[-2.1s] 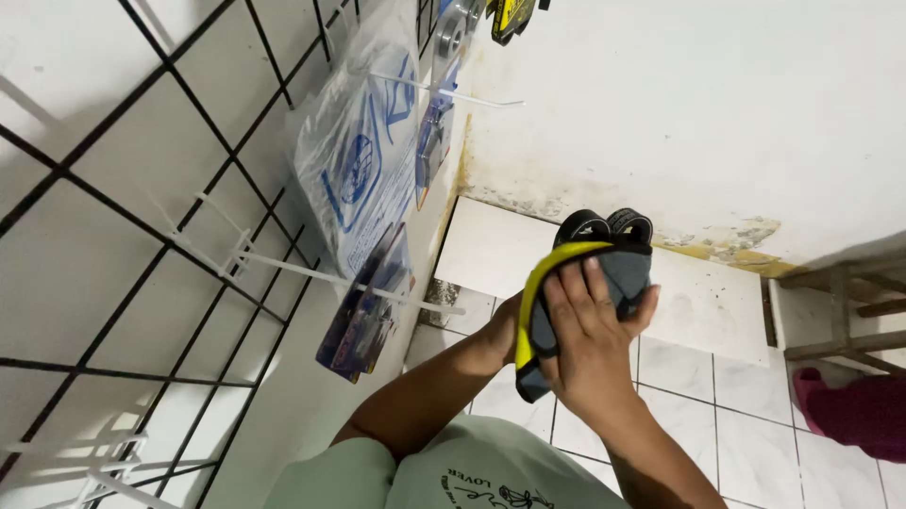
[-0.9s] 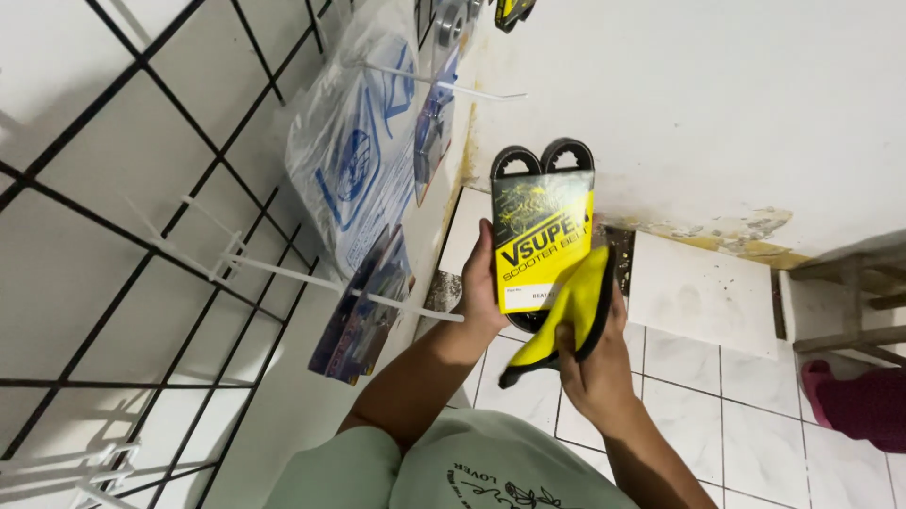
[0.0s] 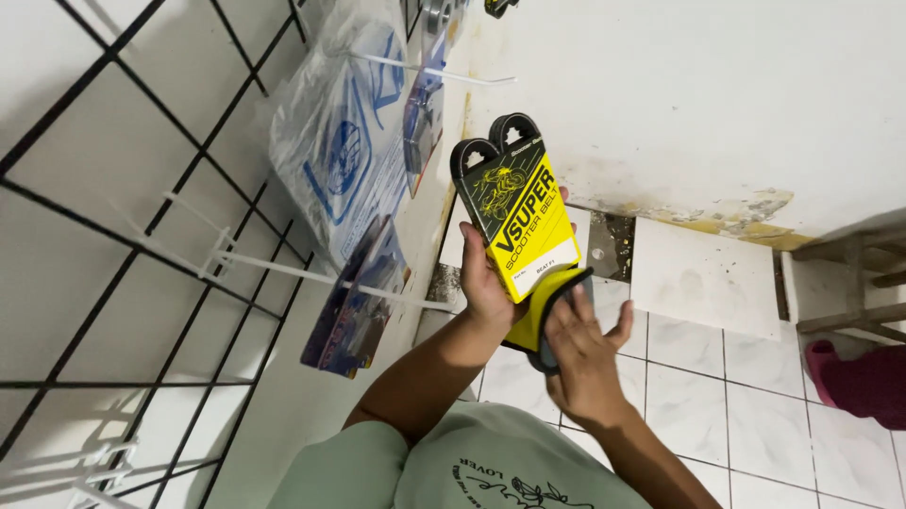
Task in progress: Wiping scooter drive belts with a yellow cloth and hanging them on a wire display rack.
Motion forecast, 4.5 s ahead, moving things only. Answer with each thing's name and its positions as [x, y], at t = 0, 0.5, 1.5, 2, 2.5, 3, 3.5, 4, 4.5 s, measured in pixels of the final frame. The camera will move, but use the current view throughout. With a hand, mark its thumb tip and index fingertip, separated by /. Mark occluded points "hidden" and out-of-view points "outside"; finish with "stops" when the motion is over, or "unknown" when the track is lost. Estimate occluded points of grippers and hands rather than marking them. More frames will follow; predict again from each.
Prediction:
scooter drive belt in yellow and black sleeve: [518, 213] [519, 215] [522, 218] [550, 236] [559, 243] [541, 229] [535, 226] [539, 226] [538, 235]
yellow and grey cloth: [549, 314] [597, 311] [561, 339] [605, 296] [606, 306] [604, 297] [607, 287] [596, 295] [615, 299]
left hand: [468, 228]/[517, 183] [458, 207]/[526, 178] [463, 215]/[532, 175] [494, 209]/[552, 198] [512, 234]/[517, 215] [511, 232]/[491, 206] [535, 246]/[470, 201] [539, 247]/[476, 200] [518, 261]/[495, 212]
right hand: [548, 355]/[543, 307] [651, 321]/[630, 279] [548, 353]/[571, 306] [593, 289]/[600, 273] [621, 280]/[631, 248] [661, 296]/[636, 266] [608, 304]/[610, 268] [585, 311]/[644, 258] [664, 301]/[629, 270]

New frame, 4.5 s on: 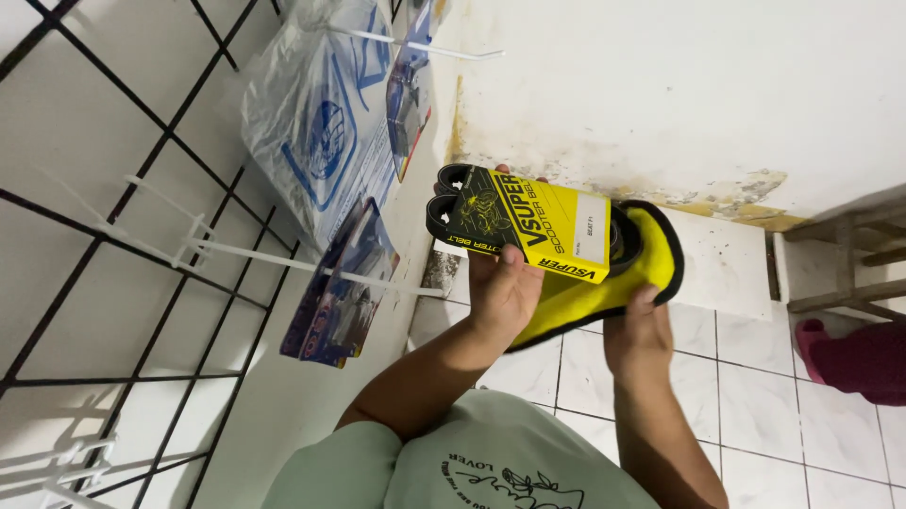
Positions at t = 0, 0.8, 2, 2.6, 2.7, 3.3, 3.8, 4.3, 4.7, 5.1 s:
scooter drive belt in yellow and black sleeve: [531, 222] [528, 233] [557, 250] [571, 314] [560, 311] [566, 331] [562, 333] [560, 326] [561, 340] [553, 322]
yellow and grey cloth: [609, 287] [591, 296] [613, 294] [647, 278] [639, 290] [661, 310] [655, 302] [648, 304] [626, 292] [639, 296]
left hand: [510, 249]/[487, 199] [561, 287]/[543, 245] [561, 282]/[546, 244] [558, 343]/[570, 307] [552, 332]/[561, 294] [550, 354]/[568, 311] [546, 355]/[566, 311] [538, 349]/[555, 301] [546, 363]/[553, 326] [535, 345]/[549, 293]
right hand: [658, 288]/[624, 258] [593, 314]/[575, 277] [694, 276]/[657, 252] [679, 332]/[650, 281] [648, 340]/[631, 289] [653, 371]/[624, 305] [661, 363]/[658, 287] [660, 356]/[643, 299] [649, 365]/[620, 333] [654, 353]/[645, 278]

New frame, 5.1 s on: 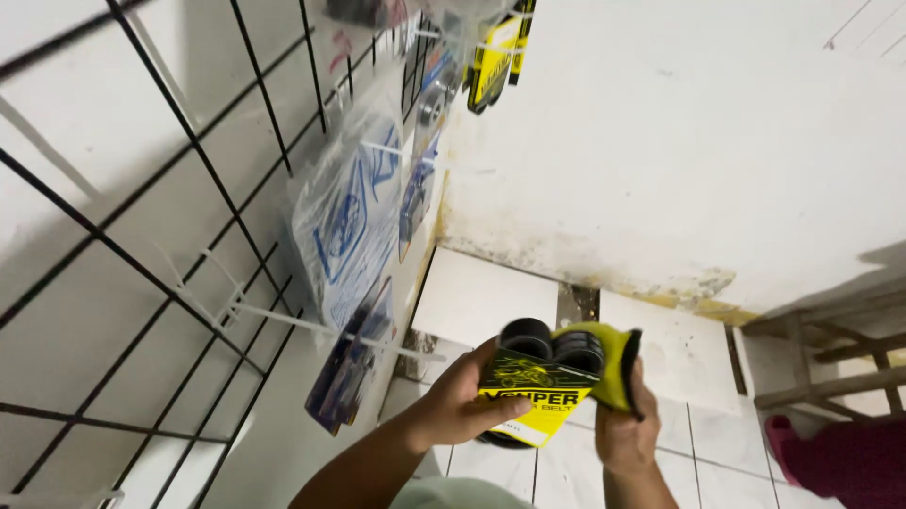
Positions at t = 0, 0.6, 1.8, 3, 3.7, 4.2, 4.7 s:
scooter drive belt in yellow and black sleeve: [539, 389] [531, 390] [526, 398] [535, 366] [535, 351] stops
yellow and grey cloth: [614, 365] [608, 368] [599, 402] [607, 351] [617, 365] [611, 372] [610, 362]
left hand: [523, 411]/[535, 361] [517, 413]/[533, 365] [511, 417]/[529, 388] [513, 380]/[528, 351] [507, 367]/[527, 327] [505, 367]/[524, 325] [503, 364]/[523, 320]
right hand: [631, 419]/[619, 349] [641, 417]/[610, 371] [597, 456]/[590, 403] [625, 394]/[607, 339] [563, 404]/[565, 361] [590, 373]/[589, 326] [546, 402]/[541, 355]

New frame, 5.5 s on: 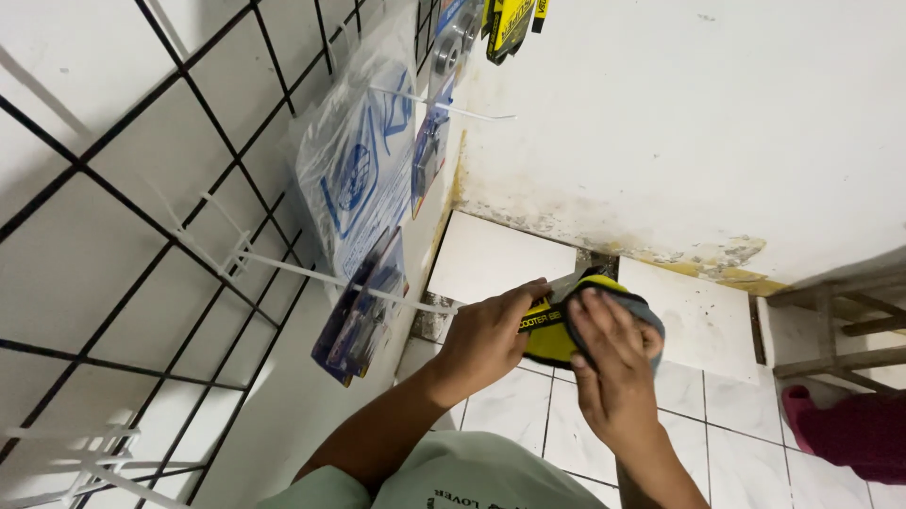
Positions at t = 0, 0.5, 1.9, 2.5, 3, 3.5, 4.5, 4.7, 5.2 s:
scooter drive belt in yellow and black sleeve: [542, 312] [538, 301] [533, 301] [537, 312] [539, 324] [530, 305] [535, 314] [515, 303] [528, 311]
yellow and grey cloth: [595, 322] [566, 354] [565, 368] [559, 388] [545, 397] [600, 387] [562, 390] [587, 377] [553, 378]
left hand: [515, 330]/[538, 291] [513, 323]/[535, 285] [515, 304]/[534, 290] [532, 314]/[536, 300] [534, 331]/[538, 315] [528, 321]/[527, 298] [532, 320]/[533, 305] [515, 320]/[509, 296] [515, 319]/[529, 299]
right hand: [570, 354]/[574, 304] [623, 354]/[597, 306] [628, 387]/[595, 342] [625, 403]/[591, 367] [620, 435]/[590, 403] [715, 401]/[662, 377] [635, 405]/[596, 371] [691, 387]/[647, 357] [559, 400]/[583, 344]

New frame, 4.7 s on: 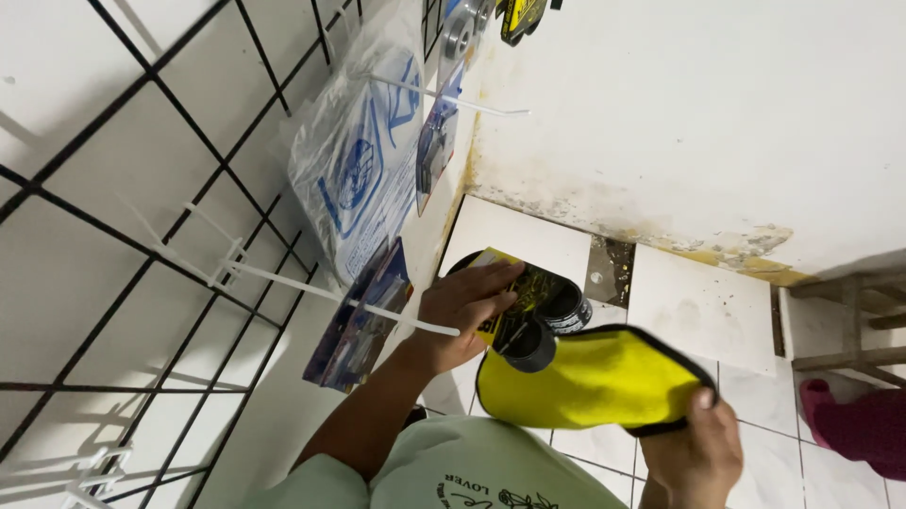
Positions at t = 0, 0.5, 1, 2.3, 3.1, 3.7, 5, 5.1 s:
scooter drive belt in yellow and black sleeve: [518, 305] [532, 313] [547, 323] [544, 322] [536, 328] [523, 302] [546, 367] [546, 365]
yellow and grey cloth: [595, 382] [558, 383] [562, 372] [562, 363] [553, 385] [558, 393] [615, 399] [607, 395]
left hand: [518, 322]/[512, 299] [519, 321]/[533, 302] [521, 347]/[541, 307] [509, 348]/[531, 304] [509, 344]/[536, 313] [512, 321]/[511, 285] [533, 396]/[544, 351] [533, 395]/[545, 350]
right hand: [706, 398]/[659, 362] [564, 407]/[590, 349] [588, 362]/[577, 339] [602, 373]/[562, 333] [599, 393]/[575, 376] [589, 397]/[567, 347] [653, 352]/[593, 335] [657, 353]/[595, 337]

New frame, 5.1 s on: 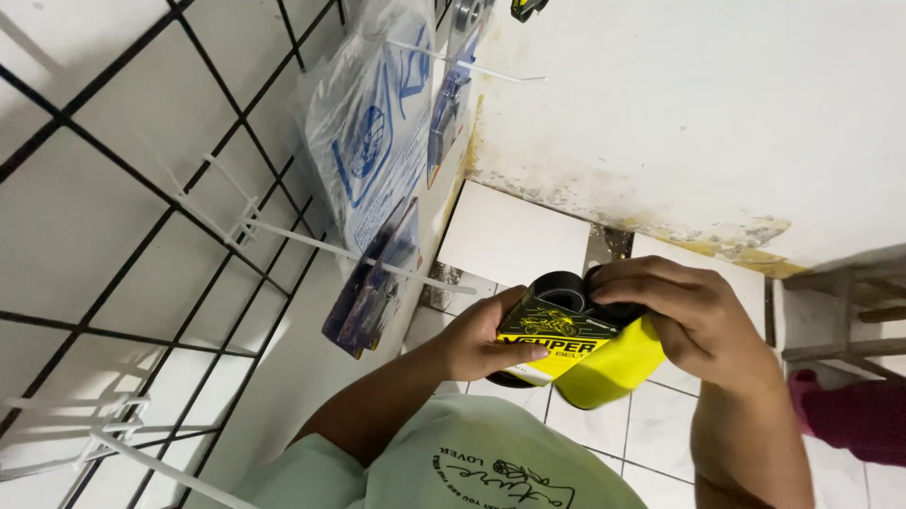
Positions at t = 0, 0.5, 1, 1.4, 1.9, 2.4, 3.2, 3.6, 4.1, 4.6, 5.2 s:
scooter drive belt in yellow and black sleeve: [553, 331] [550, 330] [535, 309] [550, 337] [547, 330] [554, 312] [550, 316] [549, 304] [535, 286] [528, 260] [531, 254]
yellow and grey cloth: [613, 358] [607, 348] [597, 346] [621, 349] [608, 325] [612, 302] [610, 319] [600, 339] [554, 368] [535, 370] [560, 389]
left hand: [539, 359]/[552, 317] [536, 352]/[546, 315] [526, 333]/[532, 291] [541, 358]/[557, 309] [537, 352]/[553, 298] [543, 338]/[558, 294] [543, 335]/[554, 289] [543, 319]/[550, 276] [530, 303]/[535, 264] [522, 278]/[521, 245] [527, 276]/[529, 244]
right hand: [662, 320]/[604, 301] [656, 319]/[616, 290] [638, 334]/[607, 310] [644, 313]/[598, 270] [624, 324]/[604, 262] [611, 317]/[617, 260] [619, 303]/[618, 240] [609, 295]/[623, 238] [580, 322]/[597, 264] [569, 349]/[582, 292] [591, 368]/[605, 306]

